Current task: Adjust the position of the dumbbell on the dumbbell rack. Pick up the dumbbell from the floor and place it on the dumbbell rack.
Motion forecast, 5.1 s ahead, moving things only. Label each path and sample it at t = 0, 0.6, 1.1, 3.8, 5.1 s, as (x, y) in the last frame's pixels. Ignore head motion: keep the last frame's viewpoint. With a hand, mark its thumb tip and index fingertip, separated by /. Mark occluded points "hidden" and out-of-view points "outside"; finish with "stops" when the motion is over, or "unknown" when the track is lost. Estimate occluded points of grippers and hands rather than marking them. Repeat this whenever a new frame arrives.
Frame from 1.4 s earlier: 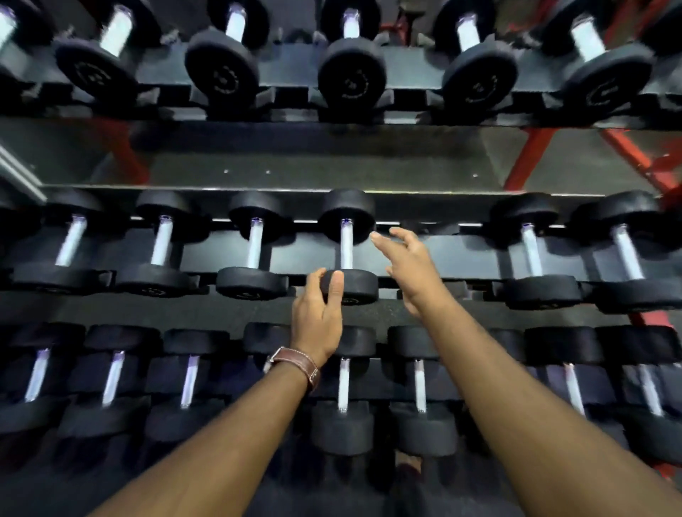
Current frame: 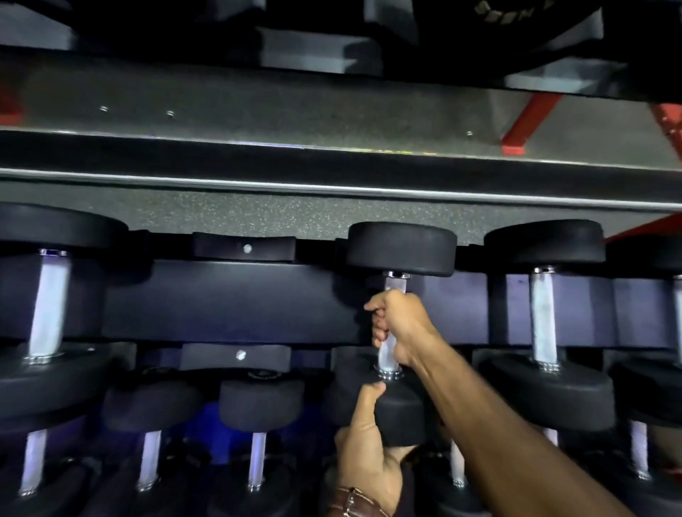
black dumbbell with chrome handle: hidden hidden hidden outside (226, 303)
left hand: (392, 380)/(396, 387) (383, 355)/(381, 382) outside outside (198, 351)/(204, 352)
right hand: (368, 311)/(382, 312) (362, 294)/(369, 305) outside outside (204, 322)/(206, 312)

